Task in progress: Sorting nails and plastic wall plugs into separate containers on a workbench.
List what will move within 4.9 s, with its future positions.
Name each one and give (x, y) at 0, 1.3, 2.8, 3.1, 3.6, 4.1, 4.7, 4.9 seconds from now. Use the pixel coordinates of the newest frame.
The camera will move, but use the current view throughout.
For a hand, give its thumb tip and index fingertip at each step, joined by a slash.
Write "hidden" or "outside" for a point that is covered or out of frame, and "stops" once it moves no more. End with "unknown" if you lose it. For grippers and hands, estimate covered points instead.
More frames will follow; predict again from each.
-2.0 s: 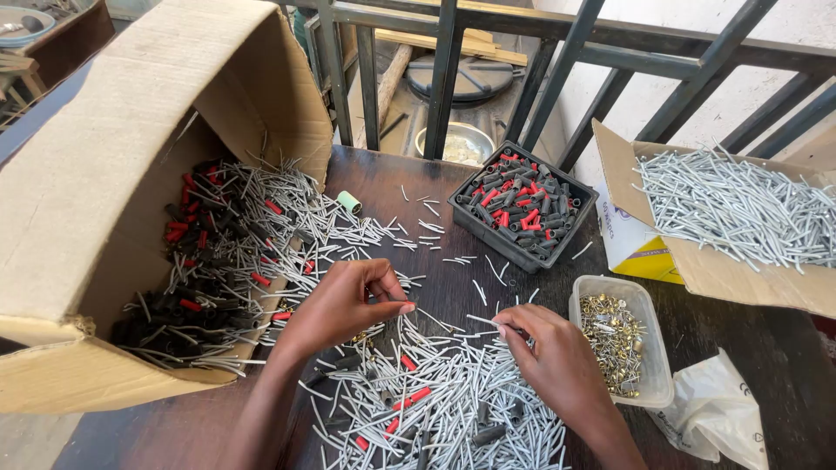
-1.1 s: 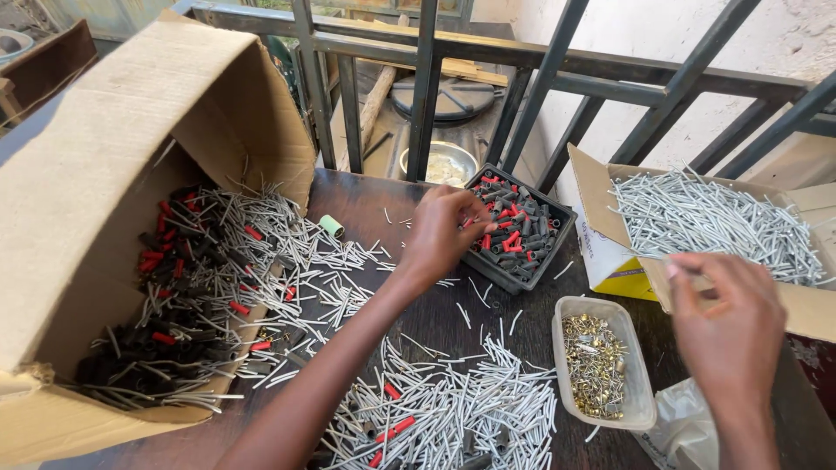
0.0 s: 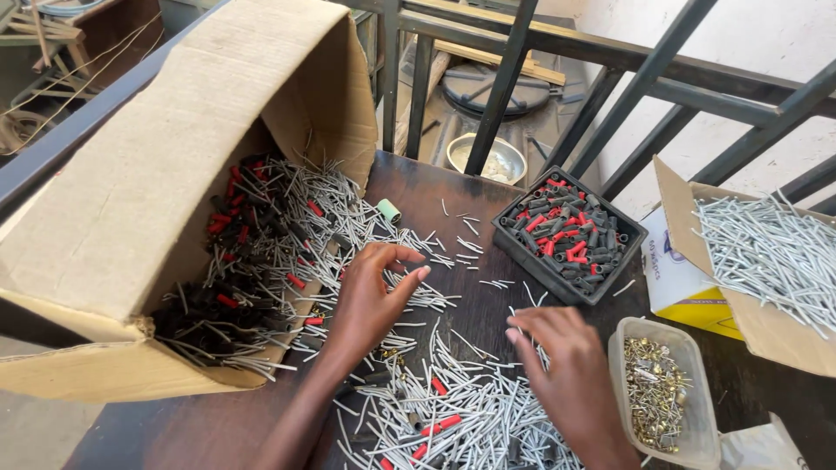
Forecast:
short grey metal strip: hidden hidden (525, 368) (520, 369) (680, 323) outside hidden hidden
left hand: (425, 271)/(421, 262) (415, 343)/(421, 327) (430, 368)/(421, 368) (429, 355)/(435, 348) (634, 387)/(645, 367) (655, 352)/(664, 322) (416, 286)/(406, 272) (410, 295)/(403, 292)
right hand: (512, 336)/(508, 322) (515, 355)/(517, 354) (520, 366)/(520, 364) (518, 365)/(520, 370) (719, 339)/(718, 344) outside (511, 333)/(526, 331) (522, 334)/(523, 332)

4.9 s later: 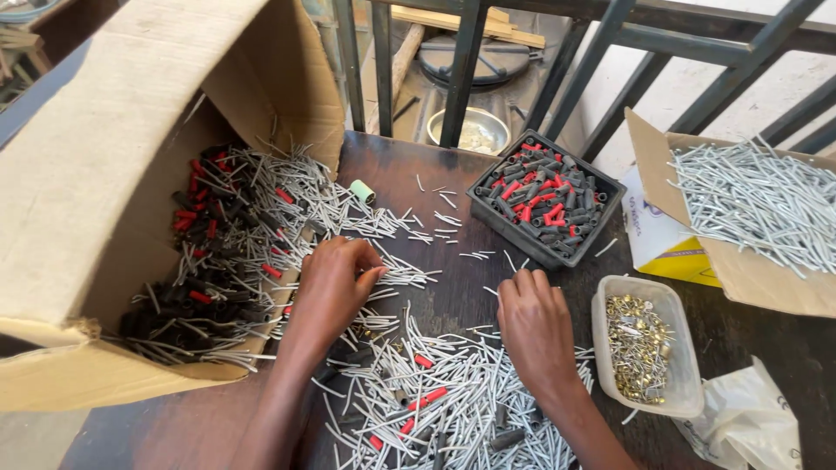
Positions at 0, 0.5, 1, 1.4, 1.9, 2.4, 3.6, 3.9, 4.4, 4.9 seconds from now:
short grey metal strip: hidden hidden (559, 315) (815, 254) hidden hidden hidden hidden hidden hidden
short grey metal strip: hidden hidden hidden hidden hidden hidden (496, 329) (654, 306) outside hidden
left hand: (385, 272)/(378, 270) (410, 310)/(401, 306) (469, 294)/(464, 293) (693, 318)/(679, 313) (493, 244)/(495, 235) (399, 296)/(396, 295) (468, 298)/(468, 297) (488, 317)/(491, 313) (654, 346)/(657, 345) (598, 308)/(594, 269)
right hand: (502, 301)/(503, 299) (515, 309)/(515, 314) (556, 317)/(559, 323) (825, 250)/(830, 256) (728, 267)/(727, 261) (495, 334)/(477, 322) (507, 332)/(507, 328) (662, 312)/(655, 303) outside (771, 262)/(762, 257)

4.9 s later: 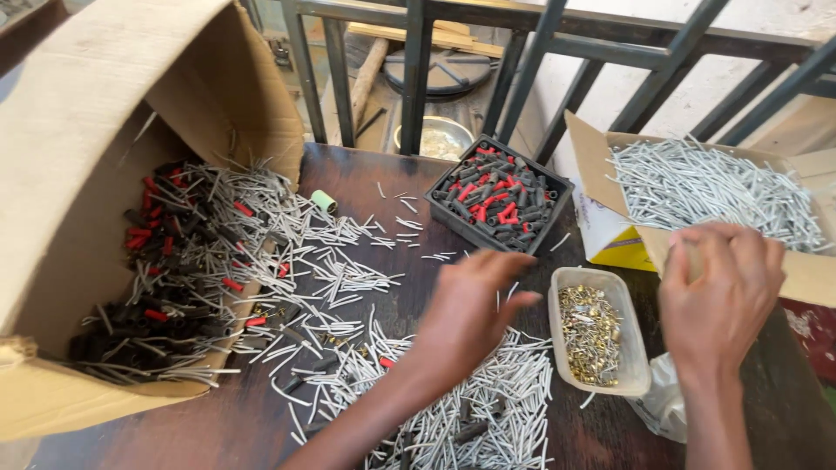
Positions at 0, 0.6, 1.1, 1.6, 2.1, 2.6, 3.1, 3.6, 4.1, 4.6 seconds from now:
red wall plug: (387, 363) (387, 363) (387, 363) (395, 362) (423, 323) (452, 282) hidden hidden hidden hidden
short grey metal strip: hidden hidden hidden (492, 311) (492, 302) (639, 267) (715, 172) hidden hidden hidden
left hand: (538, 296)/(533, 259) (396, 287)/(386, 279) (386, 375)/(382, 357) (397, 366)/(391, 361) (406, 365)/(405, 362) (457, 284)/(442, 286) (509, 178)/(510, 179) (408, 316)/(400, 316) (385, 370)/(383, 356) (398, 334)/(381, 340)
right hand: (689, 243)/(681, 239) (480, 329)/(480, 300) (485, 333)/(480, 304) (494, 313)/(490, 311) (497, 311)/(492, 307) (643, 271)/(647, 253) (715, 172)/(711, 159) (456, 331)/(453, 315) (412, 374)/(418, 352) (431, 346)/(438, 344)

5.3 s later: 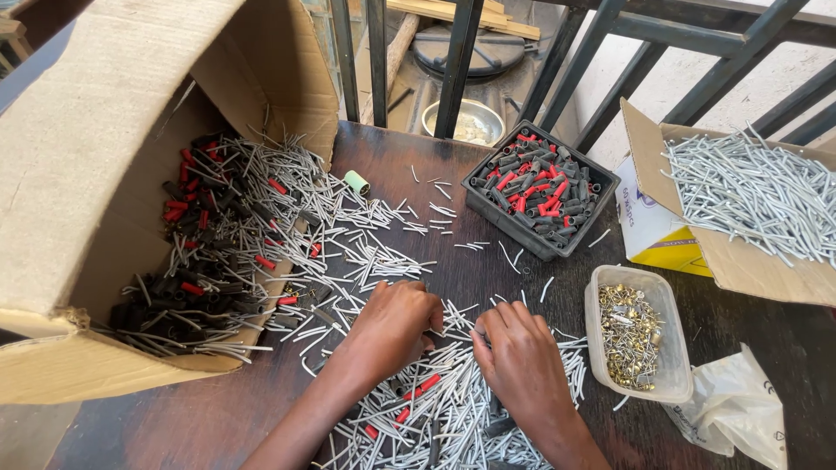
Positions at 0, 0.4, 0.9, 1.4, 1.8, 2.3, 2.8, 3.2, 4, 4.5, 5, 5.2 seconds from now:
black wall plug: (496, 400) (496, 400) (496, 400) (496, 400) (496, 400) (496, 400) (496, 400) (496, 400) (544, 379) (532, 290) (553, 165) hidden
short grey metal strip: hidden (488, 332) (523, 326) (737, 277) (779, 230) hidden hidden hidden hidden hidden hidden hidden
small metal fastener: hidden hidden (465, 308) (633, 307) (662, 294) hidden hidden hidden hidden hidden hidden hidden
short grey metal strip: hidden hidden hidden hidden hidden hidden hidden hidden (587, 288) (792, 282) (817, 202) hidden
left hand: (423, 343)/(434, 334) (447, 319)/(445, 325) (469, 310)/(452, 313) (635, 308)/(622, 306) (665, 296)/(647, 302) (656, 296)/(654, 276) (544, 253)/(533, 226) (491, 306)/(487, 293) (559, 399)/(550, 381) (541, 302)/(528, 292) (563, 175)/(560, 151) (554, 175)/(547, 135)
right hand: (477, 336)/(481, 334) (484, 335)/(488, 337) (524, 334)/(523, 329) (750, 291)/(747, 271) (785, 234)/(783, 223) (803, 195)/(804, 180) (616, 272)/(607, 263) (519, 326)/(520, 308) (592, 299)/(593, 296) (787, 294)/(802, 274) (815, 199)/(812, 193) (835, 173)/outside

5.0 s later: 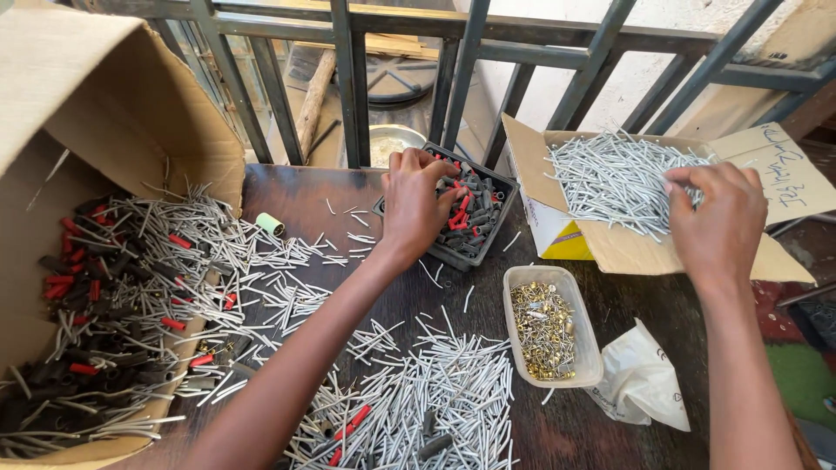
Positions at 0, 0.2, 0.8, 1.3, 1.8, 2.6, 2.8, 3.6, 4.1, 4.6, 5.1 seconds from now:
red wall plug: (361, 414) (361, 414) (361, 414) (364, 416) (378, 356) (403, 250) (428, 228) hidden hidden hidden hidden
short grey metal strip: hidden hidden hidden hidden hidden (585, 278) (656, 268) (676, 178) hidden hidden hidden
left hand: (462, 191)/(454, 170) (447, 193)/(434, 158) (362, 285)/(346, 254) (374, 432)/(358, 414) (351, 390)/(361, 395) (413, 242)/(400, 247) (438, 222)/(425, 226) (444, 166)/(462, 164) (395, 175)/(396, 128) (320, 250)/(305, 207) (339, 339)/(333, 313)
right hand: (670, 184)/(666, 179) (679, 160)/(678, 152) (425, 330)/(425, 321) (424, 348)/(418, 325) (426, 349)/(423, 336) (596, 287)/(594, 281) (662, 282)/(664, 271) (679, 179)/(675, 174) (718, 163)/(705, 155) unknown

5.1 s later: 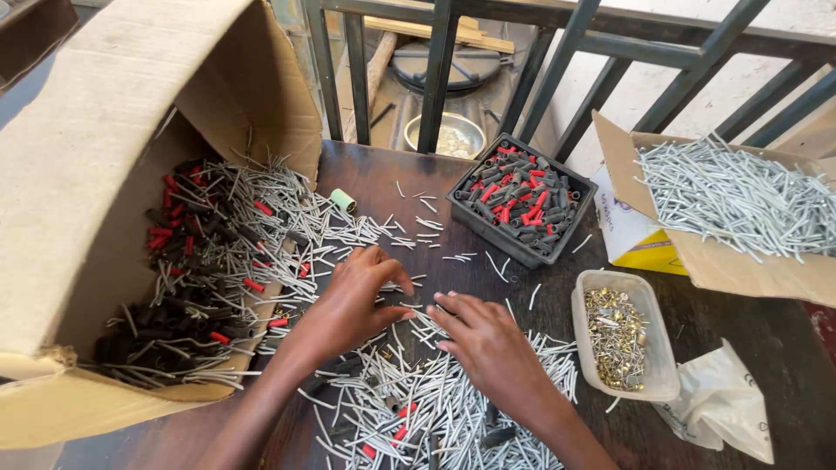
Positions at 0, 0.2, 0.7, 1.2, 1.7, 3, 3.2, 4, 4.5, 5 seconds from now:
short grey metal strip: hidden hidden hidden (508, 330) (511, 330) (763, 217) hidden hidden hidden hidden
flat grey metal strip: hidden hidden hidden hidden hidden hidden hidden (542, 399) (723, 307) (763, 206)
left hand: (411, 317)/(408, 292) (402, 323)/(398, 298) (460, 326)/(468, 320) (476, 334)/(472, 329) (482, 329)/(477, 331) (621, 313)/(617, 286) (528, 286)/(522, 260) (516, 415)/(508, 399) (535, 363)/(527, 354) (643, 282)/(627, 275)
right hand: (443, 343)/(434, 308) (453, 337)/(454, 326) (494, 321)/(493, 318) (499, 329)/(503, 324) (503, 329)/(506, 325) (770, 211)/(775, 212) (738, 228)/(748, 220) (538, 398)/(541, 394) (745, 333)/(742, 329) (759, 204)/(764, 200)

